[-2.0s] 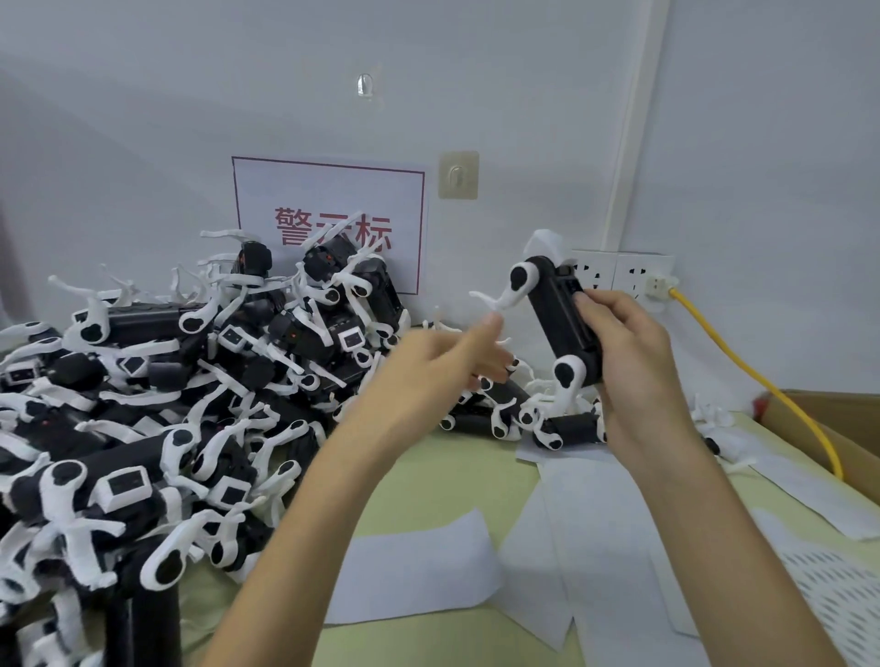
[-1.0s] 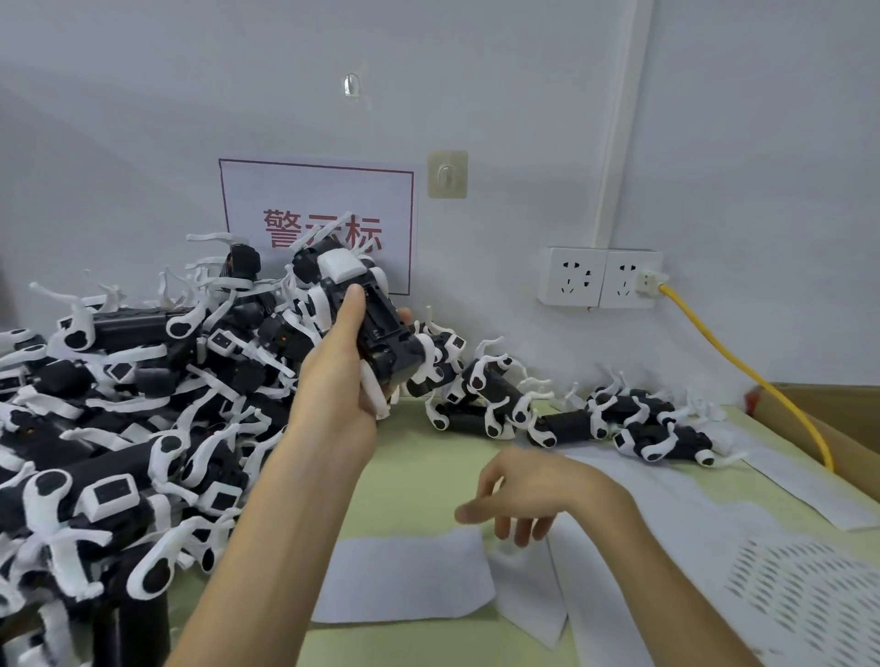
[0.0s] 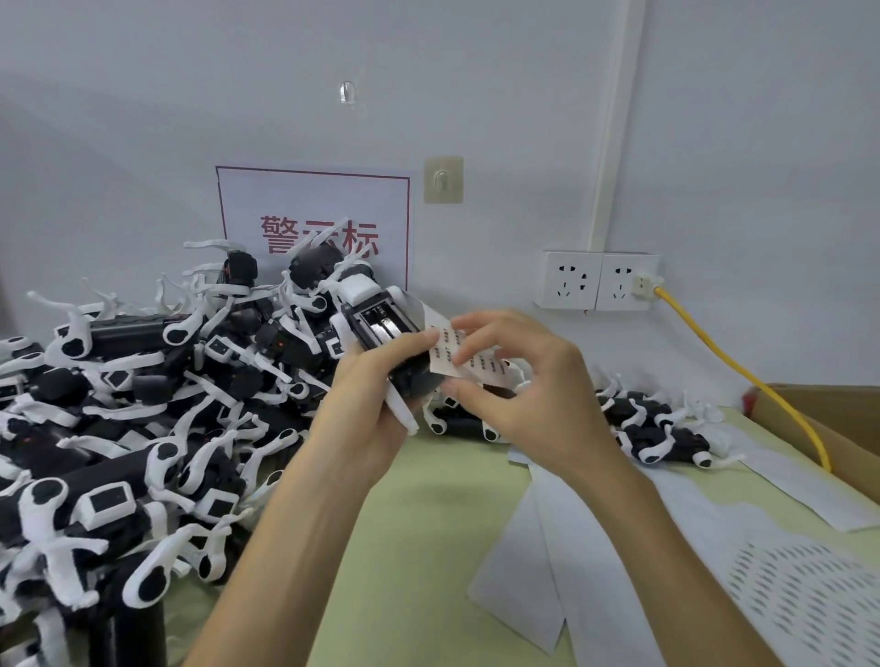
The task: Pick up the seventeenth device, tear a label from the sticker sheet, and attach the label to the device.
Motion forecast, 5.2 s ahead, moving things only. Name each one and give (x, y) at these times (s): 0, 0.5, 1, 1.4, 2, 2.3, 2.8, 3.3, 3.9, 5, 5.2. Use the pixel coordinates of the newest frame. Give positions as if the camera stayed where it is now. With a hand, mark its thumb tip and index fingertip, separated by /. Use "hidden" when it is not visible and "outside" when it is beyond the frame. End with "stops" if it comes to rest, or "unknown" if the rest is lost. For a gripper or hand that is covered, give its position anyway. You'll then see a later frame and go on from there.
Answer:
black and white robot dog toy: (388, 337) (392, 323) (410, 323) (415, 331) (416, 347) (383, 341) (417, 335) (423, 337) (429, 336) (385, 294) (378, 271)
white sticker sheet: (461, 352) (463, 353) (480, 369) (485, 390) (483, 390) (535, 491) (535, 491) (535, 491) (535, 491) hidden hidden
small white printed label: hidden hidden hidden (470, 357) (514, 323) (504, 324) (496, 324) (495, 327) (496, 329) (415, 293) (403, 295)
left hand: (438, 339)/(439, 335) (442, 322)/(445, 315) (462, 357)/(443, 319) (464, 371)/(452, 316) (478, 382)/(449, 337) (421, 326)/(415, 335) (448, 314)/(457, 303) (452, 318)/(465, 304) (445, 294)/(467, 293) (365, 294)/(418, 290) (350, 275)/(404, 262)
right hand: (446, 382)/(458, 365) (464, 345)/(464, 324) (470, 346)/(473, 337) (476, 354)/(480, 355) (518, 317)/(517, 322) (508, 330)/(510, 304) (518, 326)/(506, 282) (504, 324)/(501, 290) (497, 332)/(507, 337) (445, 351)/(407, 298) (441, 356)/(397, 299)

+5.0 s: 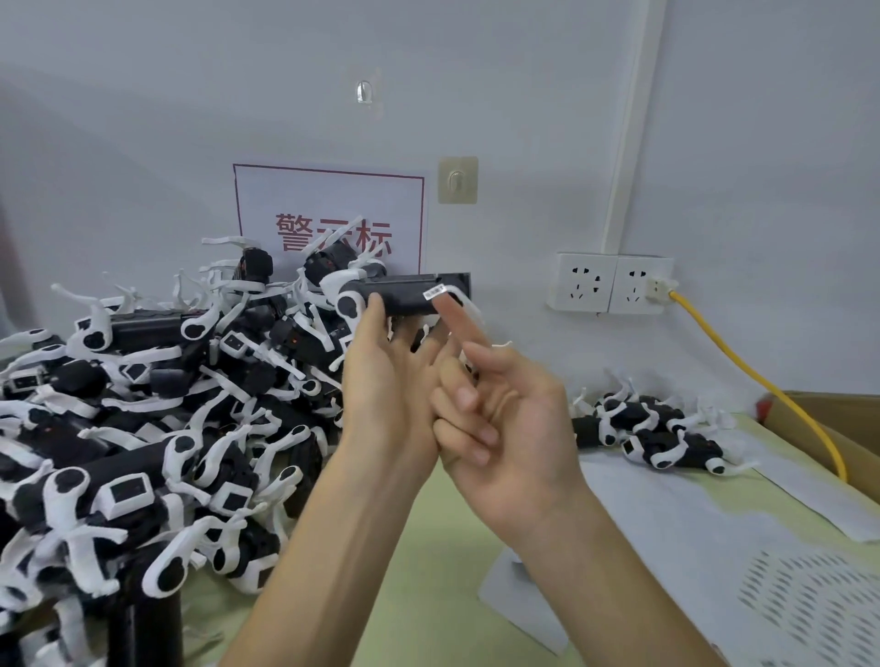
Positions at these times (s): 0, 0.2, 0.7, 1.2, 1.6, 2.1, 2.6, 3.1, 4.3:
black and white robot dog toy: (403, 293) (397, 270) (400, 265) (399, 260) (402, 262) (408, 261) (422, 276) (394, 261) (404, 271)
left hand: (383, 292)/(436, 289) (370, 273)/(423, 261) (429, 277)/(428, 299) (431, 285)/(428, 279) (404, 282)/(420, 277) (414, 287)/(400, 293) (406, 287)/(446, 304) (397, 261)/(441, 273) (432, 273)/(464, 306)
right hand: (464, 351)/(426, 297) (460, 355)/(417, 298) (457, 356)/(424, 289) (450, 360)/(421, 293) (455, 358)/(425, 295) (470, 339)/(437, 291) stops

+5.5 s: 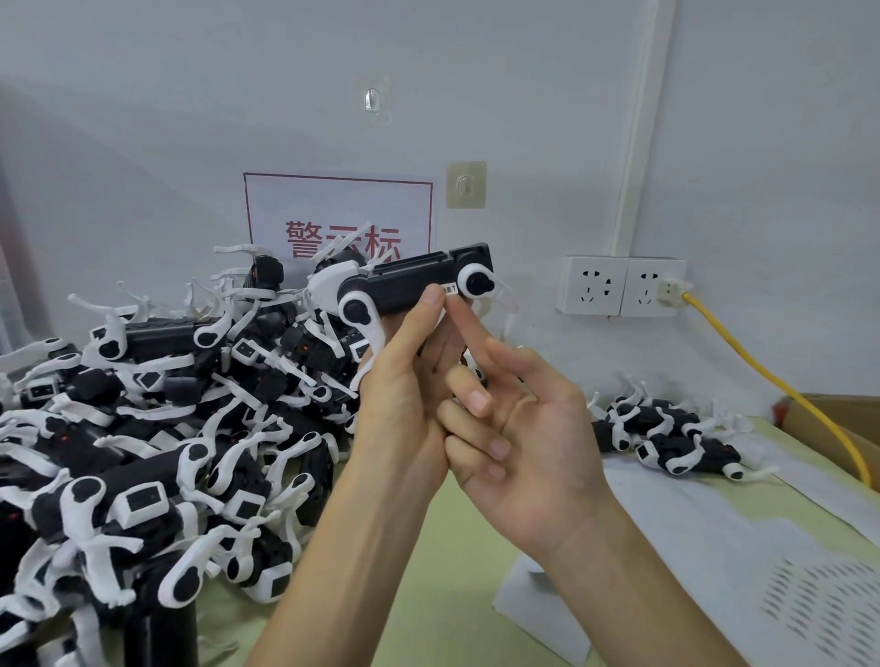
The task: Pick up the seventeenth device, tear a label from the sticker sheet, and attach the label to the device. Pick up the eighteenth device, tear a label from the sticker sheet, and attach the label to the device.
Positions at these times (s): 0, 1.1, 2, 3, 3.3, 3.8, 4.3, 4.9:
black and white robot dog toy: (411, 281) (408, 286) (383, 301) (429, 316) (506, 326) hidden hidden hidden
small white printed label: (448, 289) (451, 294) (423, 302) hidden hidden hidden hidden hidden
black and white robot dog toy: (320, 351) (320, 351) (320, 351) (320, 351) (320, 351) (320, 351) (320, 351) (354, 319)
left hand: (449, 286)/(462, 317) (445, 296)/(453, 317) (412, 305)/(436, 324) (430, 312)/(463, 344) (484, 353)/(509, 365) unknown
right hand: (483, 346)/(438, 299) (486, 346)/(440, 305) (485, 353)/(429, 314) (455, 352)/(459, 301) (557, 313)/(539, 318) unknown

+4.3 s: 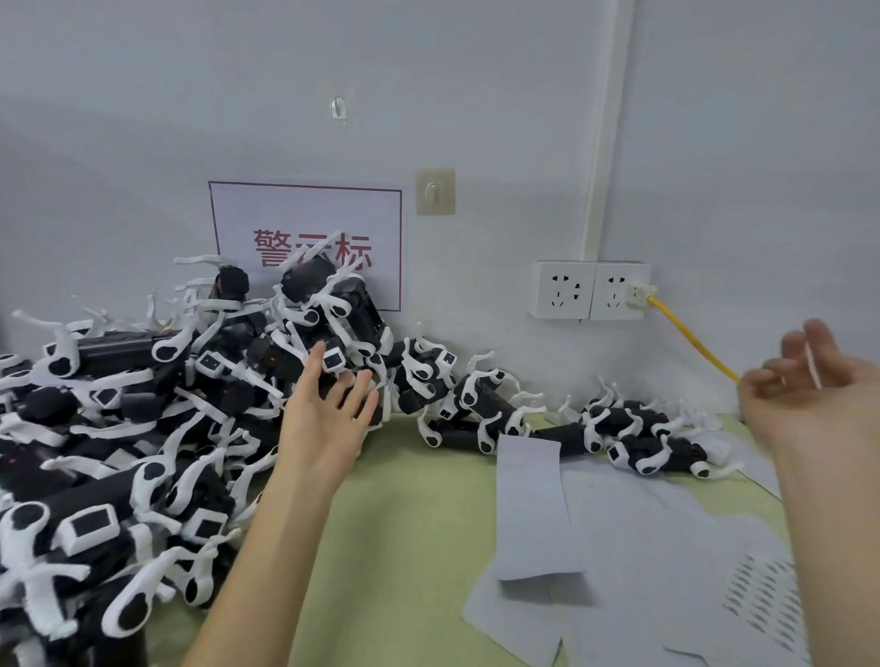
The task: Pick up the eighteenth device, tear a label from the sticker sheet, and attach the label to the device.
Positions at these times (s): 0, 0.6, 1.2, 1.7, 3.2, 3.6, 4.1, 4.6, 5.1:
white sticker sheet: (533, 509) (533, 509) (533, 509) (533, 509) (533, 509) (533, 509) (530, 488) (510, 490) (498, 458)
black and white robot dog toy: (293, 362) (318, 329) (401, 445) (485, 375) (506, 339) (456, 312) (415, 327) (421, 378) (437, 383)

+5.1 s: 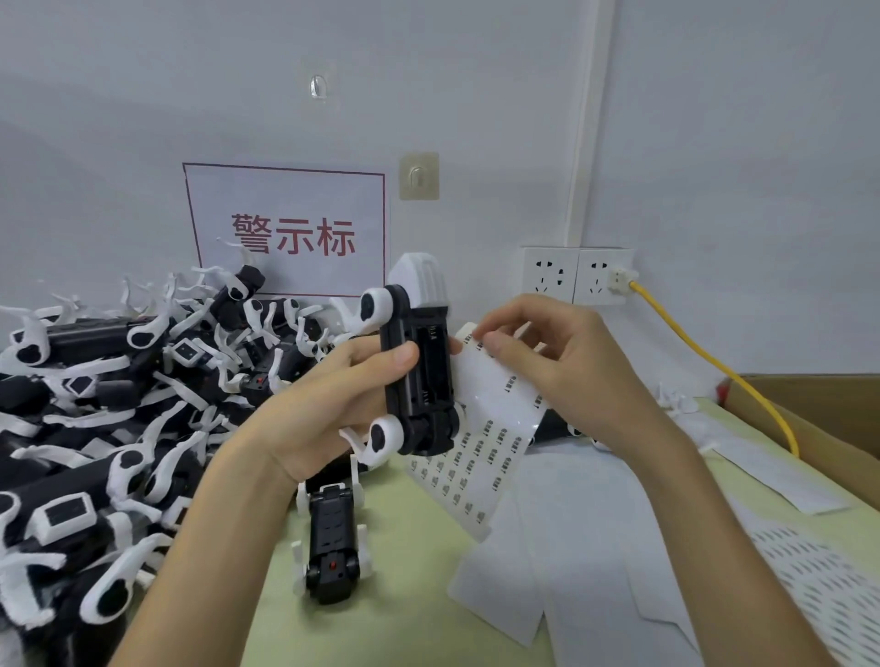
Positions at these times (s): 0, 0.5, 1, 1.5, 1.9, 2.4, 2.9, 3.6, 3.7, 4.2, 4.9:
white sticker sheet: (478, 433) (482, 439) (484, 456) (488, 454) (473, 469) (470, 464) (472, 460) (472, 447) (469, 447) (555, 556) (555, 556)
black and white robot dog toy: (418, 362) (436, 401) (440, 404) (438, 395) (437, 401) (432, 401) (426, 398) (421, 398) (421, 394) (425, 369) (417, 341)
small white printed label: hidden hidden hidden hidden hidden hidden (481, 364) (494, 349) (494, 346) (481, 361) (496, 323)
left hand: (425, 352)/(461, 352) (452, 411)/(474, 379) (461, 409)/(483, 366) (457, 399)/(479, 365) (454, 405)/(480, 371) (451, 406)/(477, 371) (437, 401)/(467, 369) (434, 409)/(450, 388) (440, 404)/(449, 387) (426, 343)/(474, 356) (426, 309)/(464, 312)
right hand: (481, 339)/(478, 344) (461, 377)/(474, 378) (471, 390)/(479, 396) (463, 387)/(472, 392) (465, 387)/(470, 394) (477, 386)/(479, 397) (486, 370)/(488, 384) (499, 346)/(499, 351) (495, 342)/(499, 345) (491, 352)/(498, 338) (502, 312)/(496, 332)

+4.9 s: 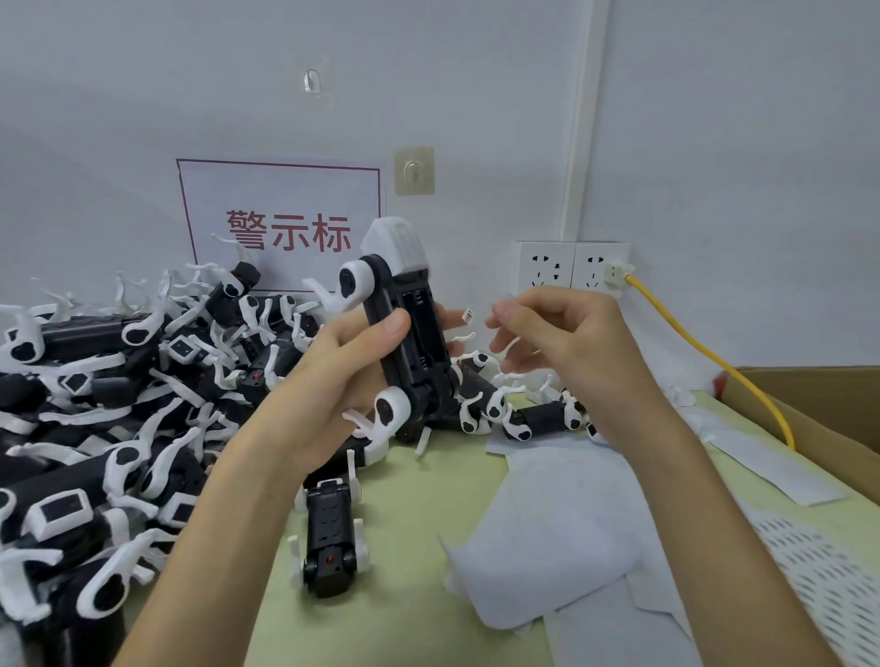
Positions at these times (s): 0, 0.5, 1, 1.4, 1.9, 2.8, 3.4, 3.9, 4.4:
black and white robot dog toy: (410, 334) (435, 340) (448, 349) (453, 351) (361, 287) (355, 257) (363, 261) (361, 262) (352, 270)
small white printed label: (490, 316) (481, 305) (486, 288) (490, 272) (496, 251) (383, 270) (399, 270) (397, 271) (388, 275)
left hand: (417, 302)/(457, 306) (462, 350)/(470, 314) (488, 383)/(480, 353) (484, 378)/(484, 345) (368, 267)/(389, 274) (345, 250)/(406, 257) (398, 276)/(394, 270) (397, 278)/(381, 284) (388, 284)/(374, 299)
right hand: (496, 306)/(490, 326) (485, 297)/(479, 314) (481, 314)/(483, 324) (484, 313)/(492, 314) (517, 268)/(497, 260) (410, 326)/(373, 278) (420, 318)/(385, 274) (420, 320)/(383, 278) (411, 326)/(373, 284)

